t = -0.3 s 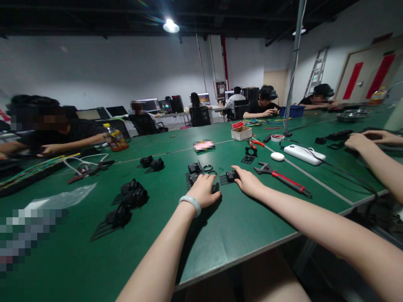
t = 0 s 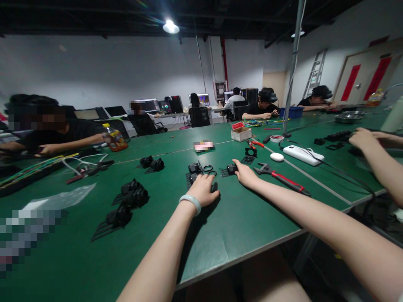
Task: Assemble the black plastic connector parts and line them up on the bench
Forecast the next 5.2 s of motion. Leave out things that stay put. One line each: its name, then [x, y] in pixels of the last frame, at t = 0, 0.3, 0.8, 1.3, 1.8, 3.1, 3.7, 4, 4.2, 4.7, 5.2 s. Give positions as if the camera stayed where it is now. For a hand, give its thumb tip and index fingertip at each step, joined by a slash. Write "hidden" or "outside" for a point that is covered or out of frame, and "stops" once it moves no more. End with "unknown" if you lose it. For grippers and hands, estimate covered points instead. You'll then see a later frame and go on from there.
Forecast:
black plastic connector: [230, 169] [225, 165] [224, 164] [222, 166] [224, 163] stops
black plastic connector: [137, 198] [137, 198] [137, 198] [153, 189] [168, 181] [221, 182] stops
left hand: [218, 192]/[216, 177] [209, 184]/[211, 173] [182, 174]/[180, 166] [152, 189]/[142, 189] [180, 184]/[172, 184] [228, 188]/[221, 180] [231, 195]/[225, 181] stops
right hand: [237, 173]/[233, 160] [231, 167]/[229, 157] [233, 170]/[229, 154] [234, 169]/[229, 158] [230, 174]/[223, 160] [228, 190]/[225, 181] [229, 193]/[226, 182] [238, 184]/[235, 184] [237, 183]/[234, 184] [240, 179]/[237, 183] [237, 181]/[232, 179]

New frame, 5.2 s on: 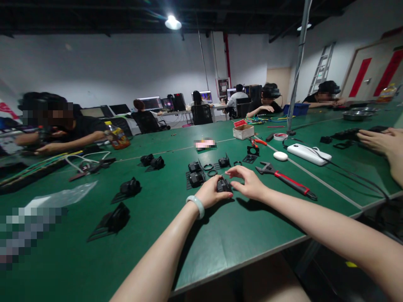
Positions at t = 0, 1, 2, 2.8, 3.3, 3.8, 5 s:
black plastic connector: [223, 185] [225, 187] [222, 188] [238, 175] [236, 169] [236, 169] [232, 166]
left hand: [232, 196]/[227, 183] [234, 197]/[227, 183] [226, 195]/[224, 184] [235, 184]/[238, 173] [236, 175]/[235, 166] [232, 175]/[238, 169] [231, 170]/[230, 162]
right hand: [237, 182]/[233, 180] [237, 182]/[231, 180] [234, 195]/[226, 181] [240, 177]/[235, 169] [240, 173]/[238, 167] [236, 174]/[231, 168] [235, 174]/[230, 166]

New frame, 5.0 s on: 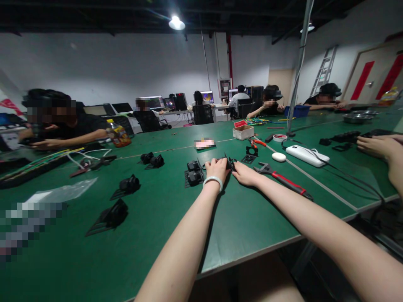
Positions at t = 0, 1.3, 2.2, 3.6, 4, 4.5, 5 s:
black plastic connector: [114, 215] [114, 215] [114, 215] [231, 177] [229, 182] stops
left hand: [229, 170]/[228, 161] [231, 173]/[225, 159] [116, 198]/[108, 193] [243, 191]/[233, 173] [241, 193]/[231, 169] [241, 191]/[233, 177] [241, 192]/[233, 175]
right hand: [232, 173]/[228, 166] [237, 157]/[243, 141] [240, 180]/[245, 182] [234, 179]/[229, 172] [236, 183]/[228, 177] [236, 177]/[231, 175] [240, 163]/[237, 175]

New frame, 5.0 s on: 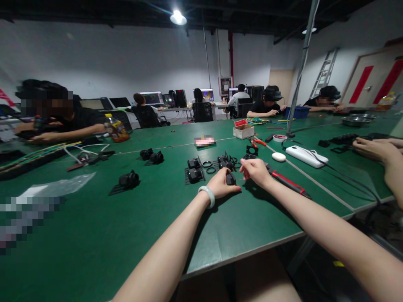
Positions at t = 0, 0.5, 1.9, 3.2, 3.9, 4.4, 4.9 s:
black plastic connector: [230, 179] [230, 178] [231, 179] [205, 188] [198, 191] [197, 186] [197, 186]
black plastic connector: [128, 180] [128, 180] [128, 180] [128, 180] [129, 182] [131, 180] [124, 167]
left hand: [241, 190]/[233, 173] [241, 189]/[234, 172] [240, 190]/[233, 176] [211, 202]/[206, 182] [136, 188]/[126, 174] [138, 184]/[127, 174] [139, 168]/[116, 158]
right hand: [241, 161]/[238, 173] [237, 165]/[233, 171] [235, 171]/[233, 172] [210, 189]/[209, 188] [204, 201]/[202, 184] [209, 196]/[211, 188] [208, 196]/[207, 185]

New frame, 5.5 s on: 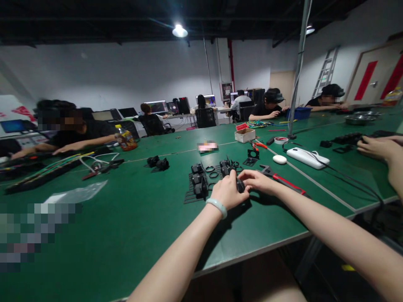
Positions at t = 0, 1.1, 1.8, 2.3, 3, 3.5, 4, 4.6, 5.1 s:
left hand: [249, 191]/[239, 181] [249, 198]/[239, 184] [250, 197]/[239, 184] [250, 198]/[239, 184] [251, 197]/[238, 183] [249, 197]/[238, 183] [249, 196]/[236, 182] [248, 196]/[236, 178] [239, 197]/[235, 176]
right hand: [243, 185]/[238, 181] [242, 193]/[236, 185] [241, 188]/[237, 185] [245, 192]/[241, 187] [247, 173]/[252, 189] [244, 177]/[245, 185] [250, 173]/[249, 183] [240, 184]/[239, 183] [248, 185]/[244, 179]

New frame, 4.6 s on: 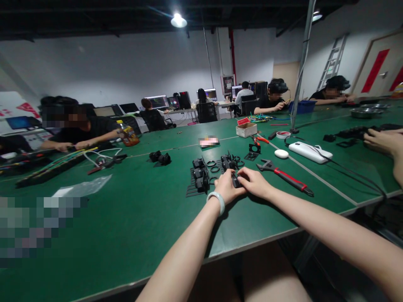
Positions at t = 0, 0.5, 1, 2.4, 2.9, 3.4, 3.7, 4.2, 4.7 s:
black plastic connector: [228, 164] [228, 164] [228, 164] [228, 164] [228, 164] [228, 164] [226, 164] [224, 165] [220, 160]
black plastic connector: [201, 185] [201, 185] [201, 185] [201, 185] [201, 185] [201, 185] [201, 185] [205, 184] [207, 175]
black plastic connector: [236, 180] [234, 183] [236, 179] [234, 176] [233, 176] [229, 179] [227, 177] [225, 173] [220, 168]
black plastic connector: [199, 174] [199, 174] [199, 174] [199, 174] [199, 174] [199, 174] [199, 174] [201, 170] [203, 166]
left hand: [247, 190]/[236, 172] [239, 191]/[235, 170] [238, 187]/[236, 176] [238, 183]/[232, 171] [236, 181]/[233, 170] [197, 169]/[201, 162] [187, 172]/[190, 166] [213, 190]/[209, 171] [213, 178]/[208, 165]
right hand: [240, 178]/[238, 177] [248, 179]/[244, 173] [243, 191]/[234, 173] unknown

